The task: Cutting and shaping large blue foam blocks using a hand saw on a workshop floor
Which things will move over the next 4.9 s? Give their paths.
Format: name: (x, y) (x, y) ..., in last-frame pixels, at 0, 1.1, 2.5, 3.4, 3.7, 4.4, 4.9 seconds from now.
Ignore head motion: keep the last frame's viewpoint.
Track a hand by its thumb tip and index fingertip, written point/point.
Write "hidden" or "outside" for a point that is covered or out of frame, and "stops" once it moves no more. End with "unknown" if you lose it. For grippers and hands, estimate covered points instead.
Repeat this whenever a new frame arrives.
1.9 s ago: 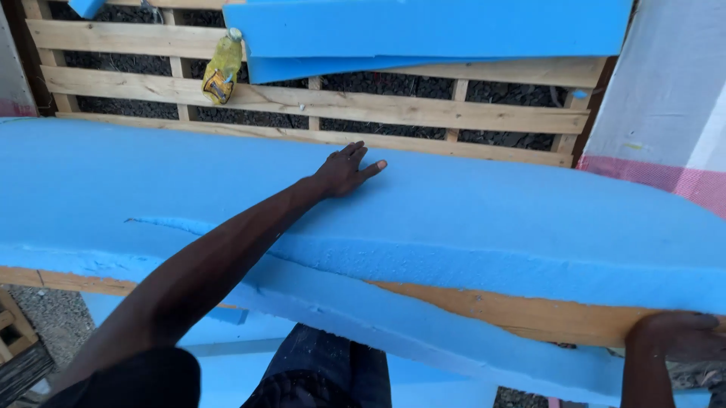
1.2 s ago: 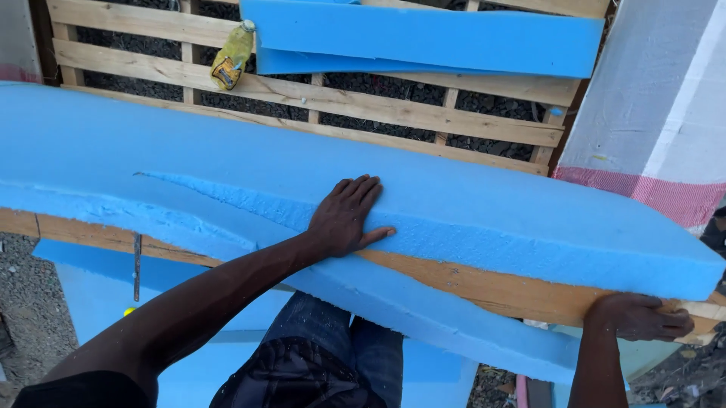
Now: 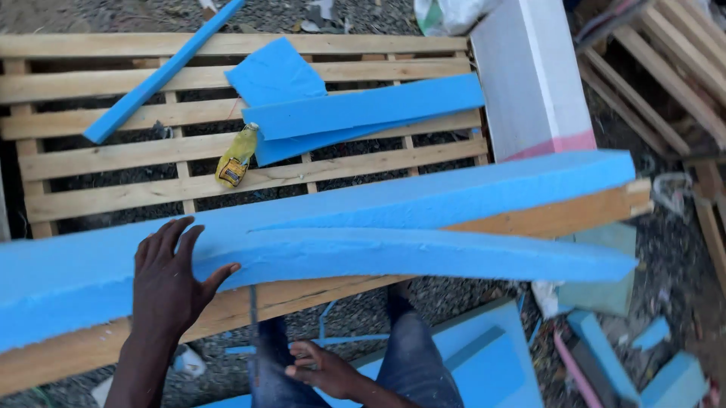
thin metal saw blade: (254, 312) (247, 298) (203, 318) (193, 314) (178, 319) (151, 331) (139, 350)
long blue foam strip with a blocky end: (267, 255) (268, 241) (243, 248) (188, 270) (186, 271) (194, 275) (189, 278)
left hand: (237, 266)/(207, 227) (248, 266)/(239, 235) (294, 261)/(276, 230) (175, 271)/(178, 266) (173, 271)/(175, 268) (180, 270)/(181, 260) (174, 273)/(178, 268)
right hand: (295, 358)/(292, 339) (246, 350)/(235, 349) (210, 345)/(208, 359) (205, 376)/(193, 387) (191, 381)/(183, 391) (164, 382)/(163, 389) (152, 403)/outside

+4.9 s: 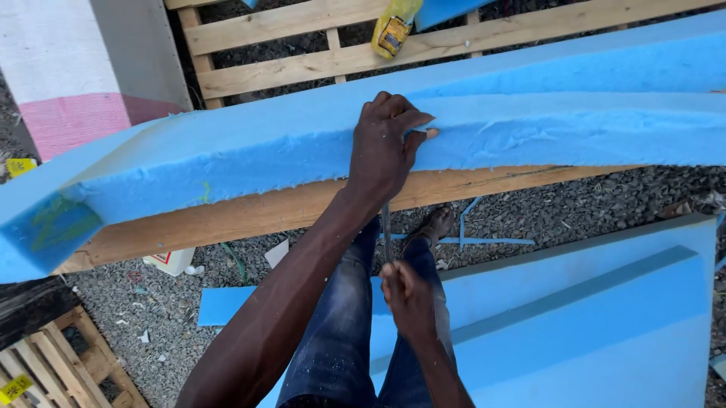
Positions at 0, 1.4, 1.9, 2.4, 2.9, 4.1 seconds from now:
thin metal saw blade: (386, 215) (338, 202) (330, 200) (320, 254) (300, 211) (245, 123)
long blue foam strip with a blocky end: (442, 134) (421, 154) (422, 160) (370, 146) (346, 148) (327, 152)
left hand: (423, 127)/(430, 120) (434, 143)/(440, 132) (436, 154)/(442, 142) (362, 185)/(322, 122) (265, 167)/(258, 148) (270, 167)/(266, 152)
right hand: (388, 272)/(377, 277) (346, 280)/(349, 284) (348, 288)/(359, 307) (318, 281)/(312, 300) (300, 279)/(298, 292) (263, 259)/(266, 280)

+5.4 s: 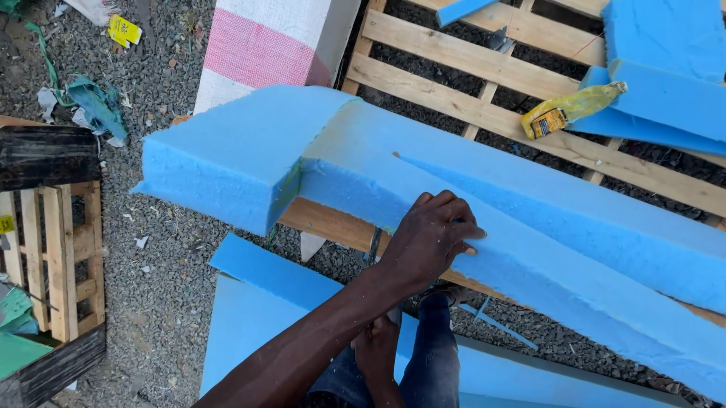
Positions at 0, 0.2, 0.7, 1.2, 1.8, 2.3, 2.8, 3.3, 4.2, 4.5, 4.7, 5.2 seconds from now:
thin metal saw blade: (377, 238) (373, 233) (361, 229) (357, 287) (383, 131) (333, 225) (324, 226) (314, 227) (315, 118) (294, 113) (260, 258) (283, 104)
long blue foam strip with a blocky end: (510, 261) (514, 259) (517, 266) (525, 269) (476, 250) (465, 246) (441, 238) (416, 218) (369, 209) (362, 211) (357, 205) (331, 206)
left hand: (481, 244)/(478, 237) (485, 245)/(483, 237) (479, 253)/(481, 238) (405, 214)/(412, 182) (409, 220)/(408, 190) (407, 220)/(408, 192) (324, 260)/(337, 209) (209, 203)/(240, 155) (214, 193)/(233, 165) (215, 190)/(233, 163) (206, 191)/(230, 165) (204, 196)/(219, 168)
right hand: (366, 317)/(354, 304) (360, 297)/(348, 289) (348, 308)/(336, 307) (354, 301)/(340, 312) (334, 280)/(334, 263) (313, 294)/(310, 286) (307, 291)/(299, 296) (292, 284)/(285, 289) (277, 258)/(262, 283) (261, 253)/(254, 280) (247, 280)/(242, 287) (256, 256)/(248, 280)

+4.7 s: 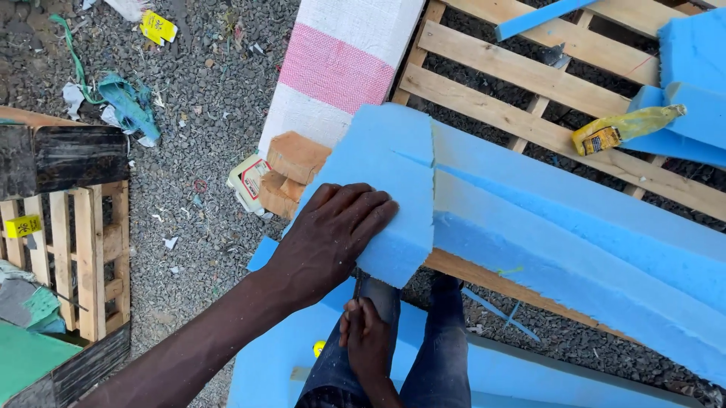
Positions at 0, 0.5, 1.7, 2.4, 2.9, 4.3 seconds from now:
thin metal saw blade: (360, 281) (379, 128) hidden outside outside (657, 257)
long blue foam strip with a blocky end: (573, 270) (560, 272) outside (713, 361) (682, 352) outside
left hand: (362, 233)/(394, 210) (363, 239)/(385, 214) (335, 397)/(341, 314) outside outside (241, 164)/(254, 171)
right hand: (352, 304)/(342, 309) (350, 278)/(344, 301) (484, 406)/outside outside/(702, 390) outside (526, 328)/(522, 332)

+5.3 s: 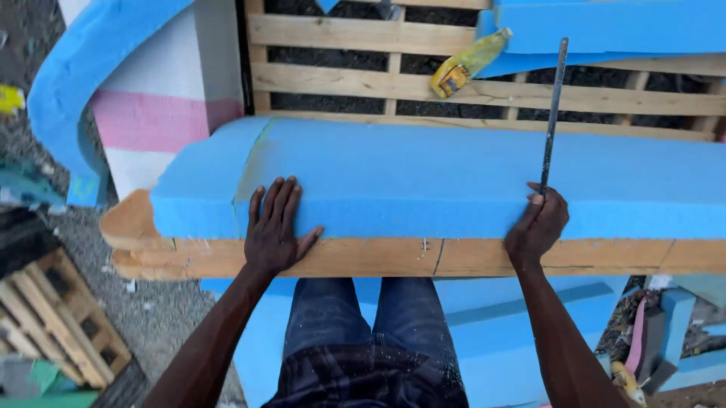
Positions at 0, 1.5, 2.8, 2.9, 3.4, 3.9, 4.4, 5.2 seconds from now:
thin metal saw blade: (555, 113) (543, 112) (540, 111) (541, 109) (541, 110) (542, 108) (549, 107) (537, 111)
left hand: (326, 229)/(303, 189) (322, 226)/(299, 186) (321, 225)/(297, 186) (320, 225)/(296, 186) (319, 225)/(296, 185) (322, 224)/(301, 185) (329, 224)/(307, 185) (206, 168)/(191, 160)

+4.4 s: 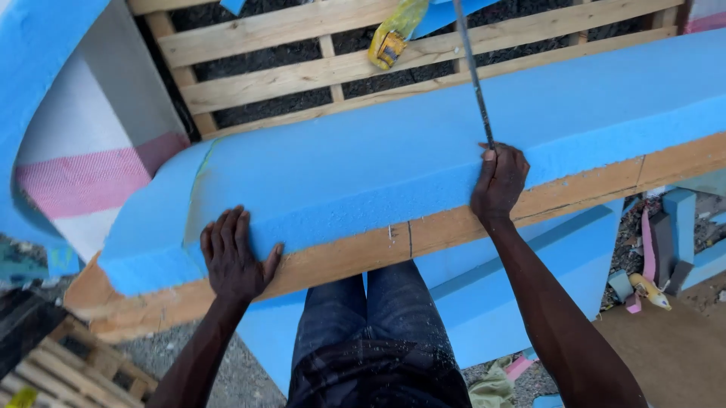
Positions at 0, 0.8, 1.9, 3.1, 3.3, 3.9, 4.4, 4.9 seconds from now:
thin metal saw blade: (472, 66) (461, 74) (473, 71) (586, 68) (596, 83) outside outside outside
left hand: (284, 245)/(250, 214) (142, 226)/(130, 219) (464, 213)/(444, 171) (472, 219)/(457, 172) (474, 218)/(456, 172) (487, 225)/(466, 177) (608, 156)/(582, 115) (612, 158)/(582, 124)
right hand: (492, 151)/(484, 159) (478, 158)/(472, 154) (493, 155)/(487, 155) (570, 159)/(565, 146) (589, 167)/(581, 159) (706, 171)/(713, 155) (701, 167)/(716, 156) (705, 161)/outside

